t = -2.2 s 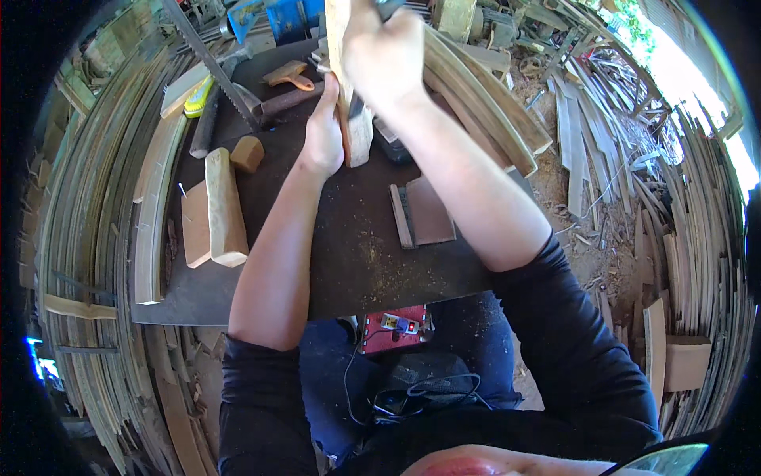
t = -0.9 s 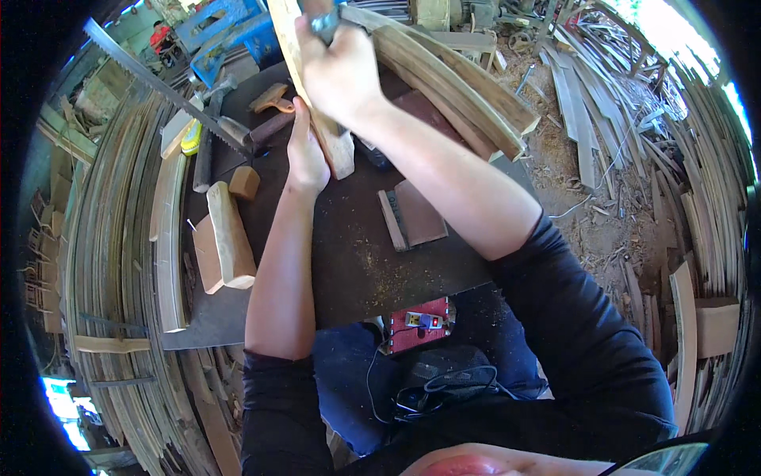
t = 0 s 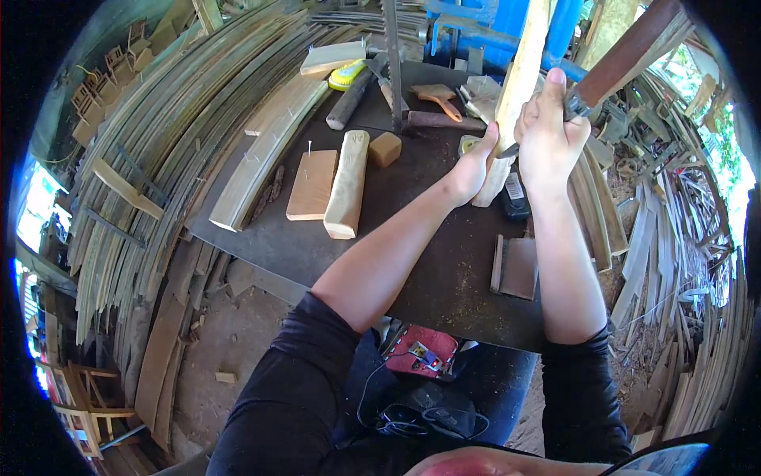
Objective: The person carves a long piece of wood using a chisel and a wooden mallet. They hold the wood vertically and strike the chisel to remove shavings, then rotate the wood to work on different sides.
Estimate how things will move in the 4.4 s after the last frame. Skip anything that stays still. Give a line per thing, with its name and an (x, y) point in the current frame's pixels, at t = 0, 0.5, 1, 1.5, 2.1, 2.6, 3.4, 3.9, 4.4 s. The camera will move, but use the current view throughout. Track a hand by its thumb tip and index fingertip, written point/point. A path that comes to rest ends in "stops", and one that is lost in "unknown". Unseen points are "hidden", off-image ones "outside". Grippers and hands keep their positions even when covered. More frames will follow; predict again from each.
long pale shaped wood slat: (524, 65) (524, 60) (525, 55) (523, 50) (524, 51) (525, 53) (525, 56) (522, 57) hidden
chisel with brown wooden handle: (578, 105) (569, 109) (560, 114) (562, 111) (566, 110) (568, 109) (565, 110) (560, 109) (552, 86)
left hand: (491, 124)/(523, 140) (491, 127)/(517, 138) (493, 128)/(512, 140) (498, 139)/(510, 141) (500, 138)/(515, 140) (498, 141)/(502, 131) (501, 151)/(510, 130) (491, 160)/(506, 129) (479, 169)/(477, 150)
right hand: (554, 75)/(544, 119) (548, 75)/(537, 115) (533, 79)/(517, 115) (543, 77)/(526, 114) (547, 75)/(532, 110) (548, 76)/(533, 118) (543, 77)/(522, 114) (538, 79)/(521, 111) (545, 59)/(520, 77)

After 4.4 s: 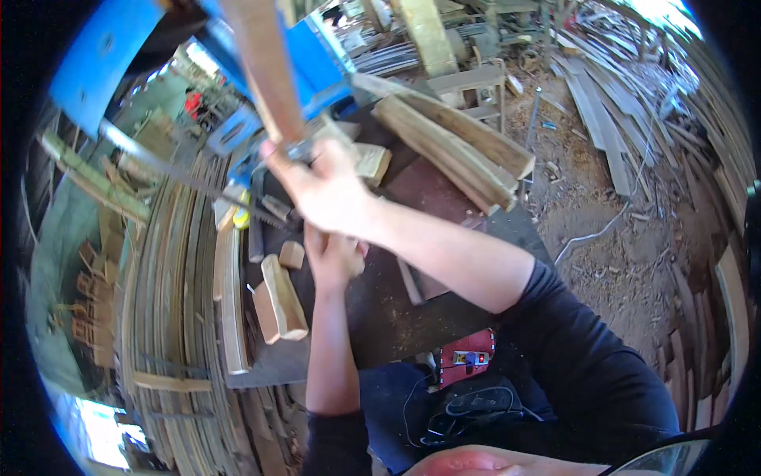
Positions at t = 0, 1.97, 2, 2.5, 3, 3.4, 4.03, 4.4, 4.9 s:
chisel with brown wooden handle: (298, 151) (330, 450) (329, 447) (315, 424) (333, 471) (328, 474) (342, 440) (337, 439) (319, 427)
left hand: (348, 221)/(337, 209) (360, 422)/(385, 422) (357, 419)/(383, 420) (348, 418)/(376, 423) (351, 422)/(372, 424) (351, 425)/(371, 426) (359, 406)/(381, 413) (357, 405)/(373, 419) (337, 422)/(370, 429)
right hand: (270, 149)/(276, 172) (336, 435)/(340, 425) (337, 430)/(340, 421) (331, 429)/(330, 412) (339, 457)/(338, 443) (337, 455)/(331, 440) (350, 439)/(341, 422) (335, 423)/(340, 413) (323, 420)/(331, 407)

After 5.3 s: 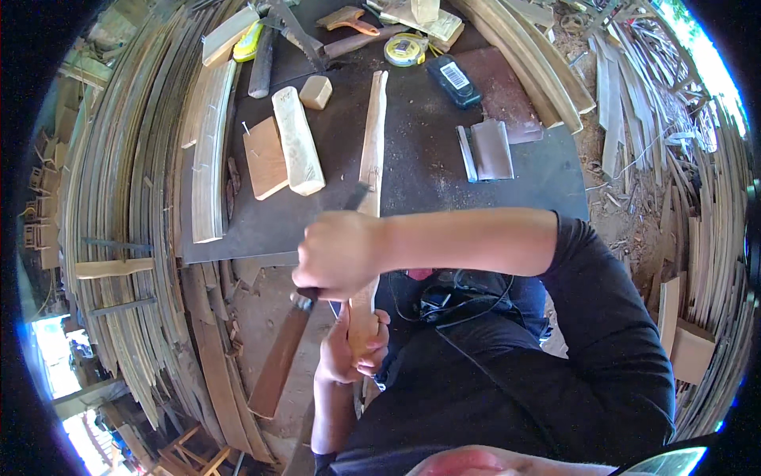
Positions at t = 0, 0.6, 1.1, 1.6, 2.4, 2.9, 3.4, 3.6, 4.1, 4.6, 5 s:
long pale shaped wood slat: (370, 202) (366, 204) (363, 199) (359, 207) (360, 210) (358, 206) (358, 217) (357, 217) (357, 221) stops
chisel with brown wooden handle: (303, 300) (332, 325) (318, 312) (338, 350) (318, 282) (329, 296) (328, 202) (335, 265) (332, 203) (319, 204) (342, 198)
left hand: (340, 309)/(378, 320) (333, 305)/(375, 323) (333, 304)/(373, 314) (329, 311)/(372, 324) (328, 313)/(369, 328) (329, 313)/(369, 332) (324, 312)/(369, 329) (327, 314)/(366, 333) (325, 315)/(367, 332) (320, 317)/(364, 333) (318, 323)/(365, 337)
right hand: (328, 307)/(331, 290) (332, 304)/(346, 285) (328, 314)/(339, 290) (331, 319)/(343, 301) (332, 276)/(340, 265) (331, 272)/(340, 257) (336, 210)/(342, 199) (334, 248)/(345, 232) (345, 204)/(341, 198) (335, 209)/(340, 198) (341, 197)/(354, 184)

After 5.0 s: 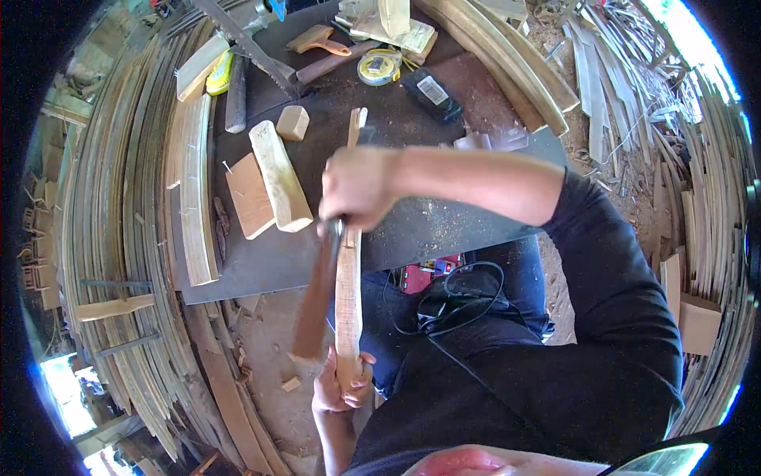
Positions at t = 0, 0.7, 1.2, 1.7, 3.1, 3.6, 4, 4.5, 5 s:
chisel with brown wooden handle: (334, 227) (322, 181) (332, 296) (337, 306) (322, 269) (327, 285) (337, 292) (316, 223) (330, 296)
right hand: (333, 227)/(344, 212) (320, 197)/(339, 186) (333, 295)/(348, 274) (329, 292)/(349, 271) (321, 263)/(338, 245) (334, 278)/(336, 264) (331, 274)/(346, 254) (331, 234)/(338, 219) (339, 285)/(336, 273)

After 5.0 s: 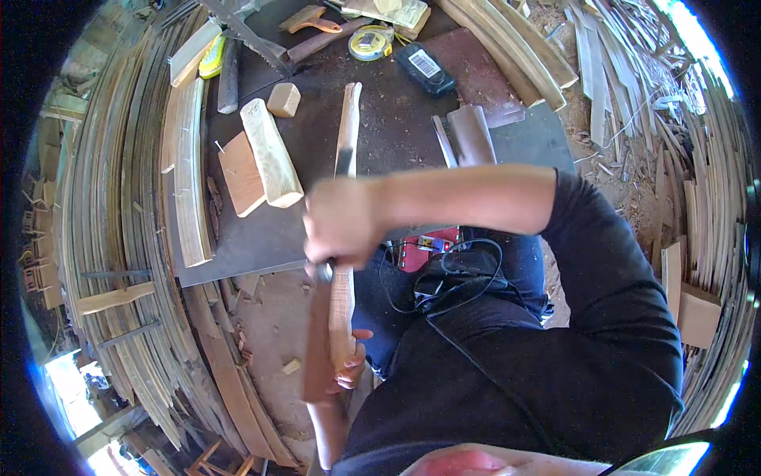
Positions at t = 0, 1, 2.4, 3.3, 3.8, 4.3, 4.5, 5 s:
long pale shaped wood slat: (344, 224) (349, 209) (319, 176) (333, 39) (352, 41) (357, 28) (362, 24) (356, 38)
chisel with brown wooden handle: (322, 273) (331, 290) (507, 116) (510, 118) (538, 88) outside outside outside
left hand: (320, 325)/(367, 331) (334, 331)/(376, 320) (333, 312)/(309, 301) (370, 176)/(341, 173) (380, 158)/(355, 152) (382, 168)/(361, 159) stops
right hand: (331, 262)/(329, 249) (325, 291)/(342, 267) (477, 82)/(436, 89) (477, 88)/(446, 125) (522, 48)/(497, 100) unknown

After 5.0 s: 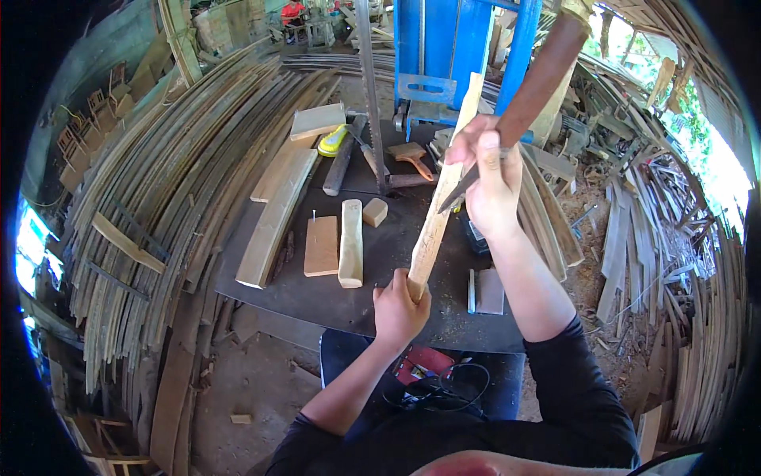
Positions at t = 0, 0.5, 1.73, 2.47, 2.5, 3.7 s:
long pale shaped wood slat: (444, 193) (444, 203) (450, 189) (444, 199) (445, 200) (435, 218)
chisel with brown wooden handle: (499, 148) (474, 156) (520, 86) (498, 115) (505, 116) (476, 160)
right hand: (487, 136)/(470, 130) (443, 145)/(442, 185) (499, 75)/(496, 109) (478, 107)/(477, 145) (482, 104)/(481, 140) (457, 147)/(461, 191)

